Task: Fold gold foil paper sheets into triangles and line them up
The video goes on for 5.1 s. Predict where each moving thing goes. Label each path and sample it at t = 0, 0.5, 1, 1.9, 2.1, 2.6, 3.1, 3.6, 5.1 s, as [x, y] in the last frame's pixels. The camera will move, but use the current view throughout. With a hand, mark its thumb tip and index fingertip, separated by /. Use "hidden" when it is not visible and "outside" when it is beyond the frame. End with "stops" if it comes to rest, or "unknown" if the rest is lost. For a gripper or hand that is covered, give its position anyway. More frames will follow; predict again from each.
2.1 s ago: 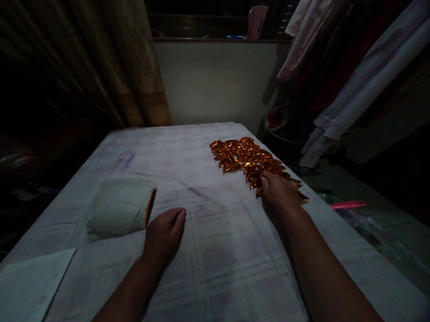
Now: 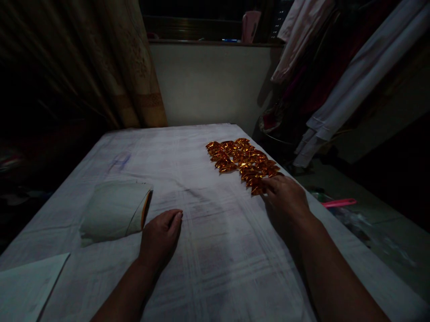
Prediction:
gold foil paper sheet with pale backing: hidden hidden [125, 205] [125, 199] [143, 200] [184, 223] [189, 221] [191, 222] [200, 225]
left hand: [180, 214]/[182, 214] [176, 212]/[177, 223] [130, 200]/[116, 190] [120, 202]/[124, 202] [140, 199]/[144, 197] [182, 227]/[191, 217] [191, 239]/[192, 212] [185, 242]/[190, 224] [190, 224]/[193, 220]
right hand: [265, 187]/[259, 181] [202, 200]/[197, 202] [203, 199]/[197, 199] [203, 200]/[197, 200] [203, 200]/[198, 199] [211, 197]/[205, 194] [196, 244]/[194, 237] [201, 229]/[196, 232] [209, 220]/[210, 225]

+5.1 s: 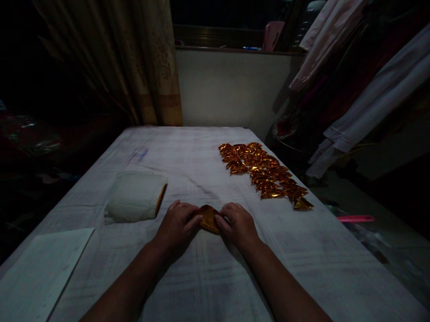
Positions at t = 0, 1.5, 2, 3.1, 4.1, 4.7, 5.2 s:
left hand: [200, 217]/[202, 214] [197, 210]/[195, 214] [199, 212]/[197, 214] [197, 209]/[195, 217] [195, 210]/[195, 214] [200, 213]/[197, 213] [198, 212]/[196, 217]
right hand: [217, 216]/[218, 221] [213, 213]/[213, 207] [216, 211]/[213, 217] [217, 212]/[212, 214] [214, 209]/[214, 216] [214, 208]/[214, 215] [212, 211]/[209, 212]

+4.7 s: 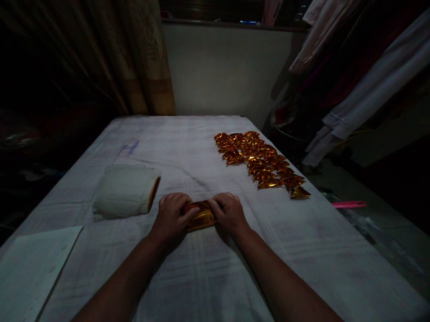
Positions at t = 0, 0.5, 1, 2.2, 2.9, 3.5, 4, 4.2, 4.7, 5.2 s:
left hand: [195, 206]/[192, 206] [193, 206]/[191, 210] [194, 209]/[200, 206] [194, 213]/[205, 210] [195, 226]/[204, 210] [195, 226]/[202, 200] [200, 227]/[203, 201] [189, 229]/[193, 203] [196, 230]/[197, 234] [192, 227]/[196, 232]
right hand: [210, 200]/[210, 207] [207, 204]/[204, 204] [211, 202]/[209, 205] [203, 232]/[195, 226] [219, 237]/[209, 223] [202, 248]/[201, 220] [208, 244]/[212, 215] [209, 242]/[212, 215] [212, 231]/[213, 223] [209, 226]/[209, 224]

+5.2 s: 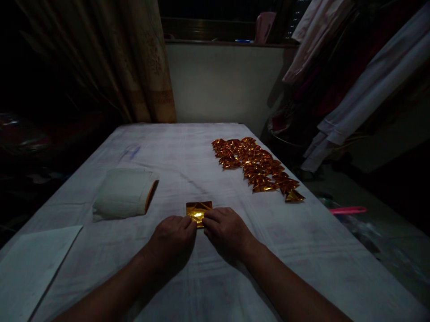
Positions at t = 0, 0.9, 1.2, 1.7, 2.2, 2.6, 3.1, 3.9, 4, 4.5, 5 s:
left hand: [187, 229]/[191, 234] [190, 215]/[184, 224] [190, 215]/[184, 225] [194, 218]/[193, 221] [207, 243]/[210, 220] [199, 237]/[202, 223] [195, 227]/[196, 222] [187, 227]/[189, 227] [187, 228]/[188, 229] [188, 235]/[192, 222] [184, 230]/[183, 234]
right hand: [204, 228]/[204, 226] [211, 213]/[214, 218] [211, 213]/[214, 217] [211, 213]/[214, 217] [210, 212]/[214, 216] [211, 211]/[214, 215] [198, 229]/[194, 215] [207, 245]/[207, 213] [207, 241]/[208, 212] [196, 245]/[198, 216] [205, 229]/[202, 209]

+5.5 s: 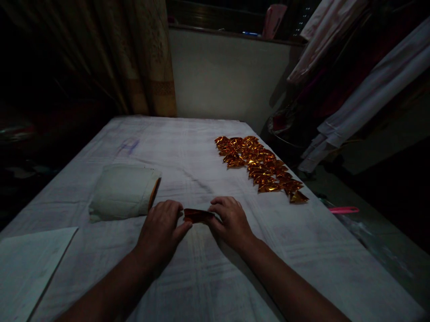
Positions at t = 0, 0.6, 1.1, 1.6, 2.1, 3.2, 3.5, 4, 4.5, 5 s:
gold foil paper sheet with pale backing: [198, 216] [200, 215] [190, 242] [201, 221] [195, 216] stops
left hand: [187, 219]/[183, 216] [194, 211]/[191, 215] [195, 219]/[192, 229] [190, 212]/[191, 200] [192, 231]/[194, 235] [190, 225]/[186, 232] [189, 225]/[186, 229] [191, 230]/[202, 226] [180, 238]/[195, 234] [173, 246]/[191, 235]
right hand: [211, 217]/[206, 213] [210, 217]/[206, 211] [213, 218]/[201, 207] [208, 214]/[204, 212] [206, 229]/[202, 226] [205, 215]/[211, 220] [203, 214]/[211, 218] [203, 215]/[210, 213] [211, 212]/[213, 212] [206, 216]/[210, 211]

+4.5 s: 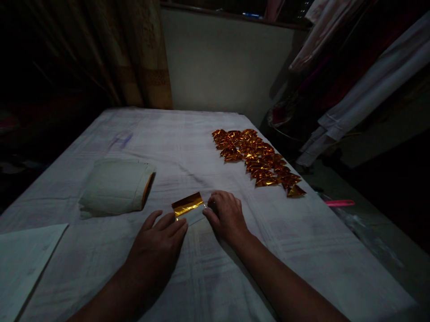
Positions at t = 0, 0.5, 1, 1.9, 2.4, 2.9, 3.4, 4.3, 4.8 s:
gold foil paper sheet with pale backing: [189, 209] [190, 209] [194, 208] [195, 218] [197, 220] [193, 222] [190, 219] [193, 214] [191, 211]
left hand: [174, 234]/[190, 229] [167, 241]/[186, 230] [183, 226]/[179, 218] [182, 215]/[184, 219] [183, 222]/[188, 211] [191, 236]/[191, 214] [189, 229]/[190, 210] [184, 219]/[185, 223] [180, 213]/[183, 203]
right hand: [207, 207]/[209, 206] [202, 210]/[206, 205] [202, 218]/[202, 204] [208, 211]/[207, 194] [211, 207]/[205, 192] [203, 235]/[198, 225] [200, 220]/[191, 216] [202, 214]/[199, 214] [203, 208]/[202, 211]

